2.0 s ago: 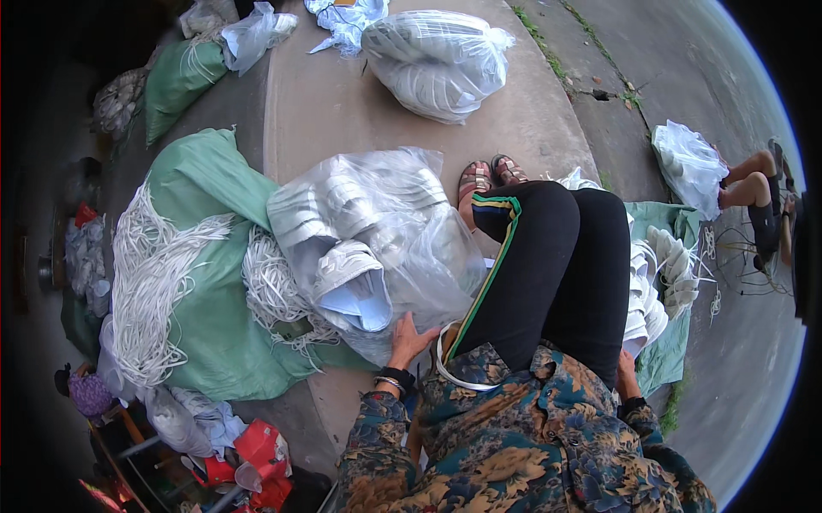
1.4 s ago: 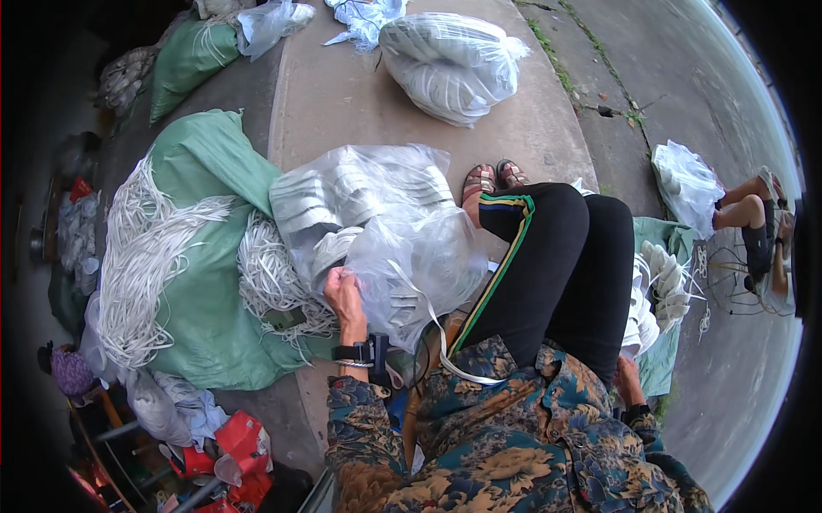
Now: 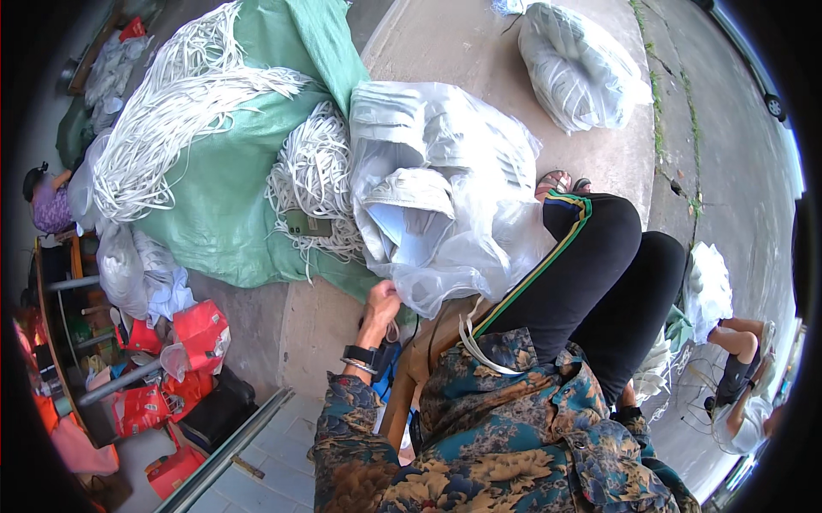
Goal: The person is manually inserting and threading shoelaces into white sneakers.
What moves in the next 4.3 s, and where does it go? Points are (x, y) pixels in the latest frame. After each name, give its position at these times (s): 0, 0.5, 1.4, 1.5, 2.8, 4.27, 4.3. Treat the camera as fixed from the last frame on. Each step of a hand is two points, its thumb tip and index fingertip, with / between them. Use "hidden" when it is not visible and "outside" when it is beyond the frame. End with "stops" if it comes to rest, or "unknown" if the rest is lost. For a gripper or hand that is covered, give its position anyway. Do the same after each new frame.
left hand: (401, 290)/(401, 284) (355, 344)/(347, 338) (388, 355)/(391, 351) (379, 352)/(381, 348) (588, 175)/(577, 146) (569, 163)/(550, 139) (568, 162)/(549, 138)
right hand: (609, 372)/(603, 371) (611, 366)/(605, 364) (615, 354)/(610, 349) (604, 356)/(599, 350) (532, 414)/(526, 408) (608, 398)/(602, 396) (612, 397)/(606, 395)

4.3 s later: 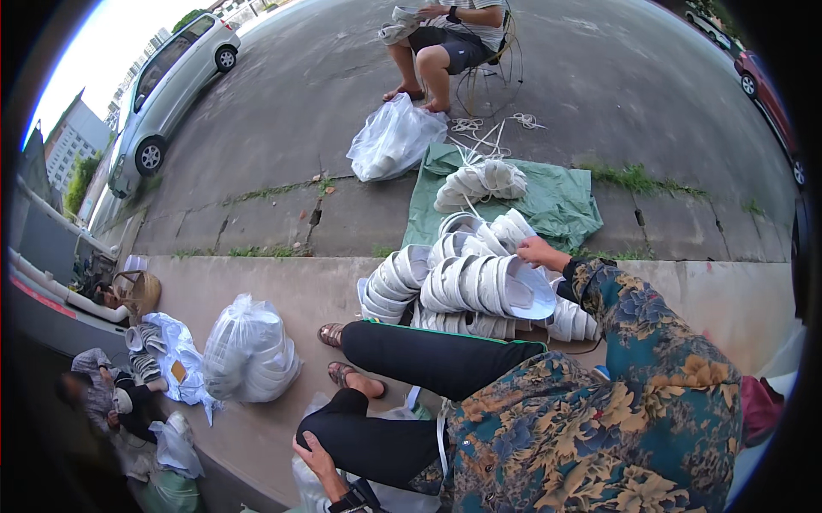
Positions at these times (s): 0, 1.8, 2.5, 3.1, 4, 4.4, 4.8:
translucent white plastic bag with a few shoe uppers: (394, 139) (394, 139) (394, 139) (394, 139) (396, 165) (376, 163) (358, 143)
left hand: (305, 431)/(298, 433) (306, 451)/(300, 458) (307, 460)/(302, 468) (309, 449)/(307, 457) (314, 427)/(313, 436) (286, 469)/(288, 472) (277, 427)/(271, 421)
right hand: (518, 254)/(519, 256) (438, 184)/(437, 176) (425, 179)/(424, 174) (405, 192)/(403, 188) (406, 194)/(410, 189) (368, 169)/(372, 170) (321, 68)/(322, 73)

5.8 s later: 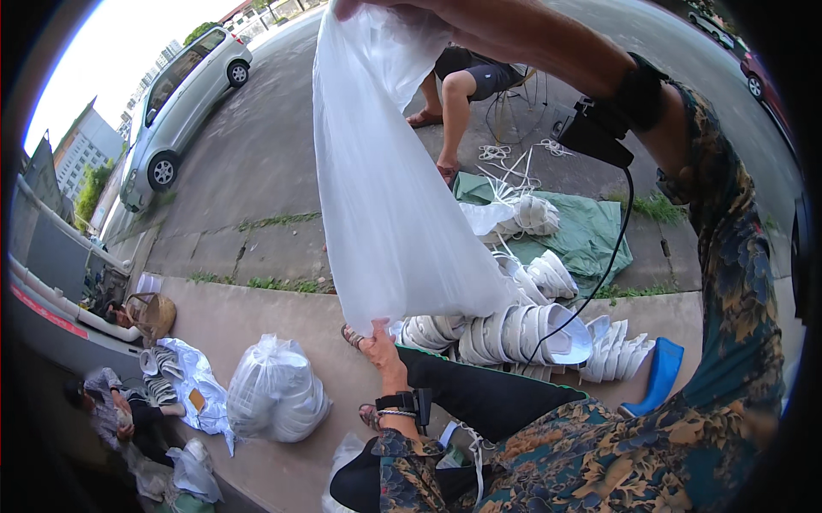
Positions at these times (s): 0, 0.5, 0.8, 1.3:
translucent white plastic bag with a few shoe uppers: (398, 192) (427, 245) (451, 258) (455, 187)
left hand: (373, 321)/(367, 322) (411, 300)/(413, 285) (453, 308)/(459, 294) (403, 376)/(394, 363)
right hand: outside/(345, 21) (495, 239)/(487, 207) (474, 321)/(462, 291) (451, 189)/(452, 181)

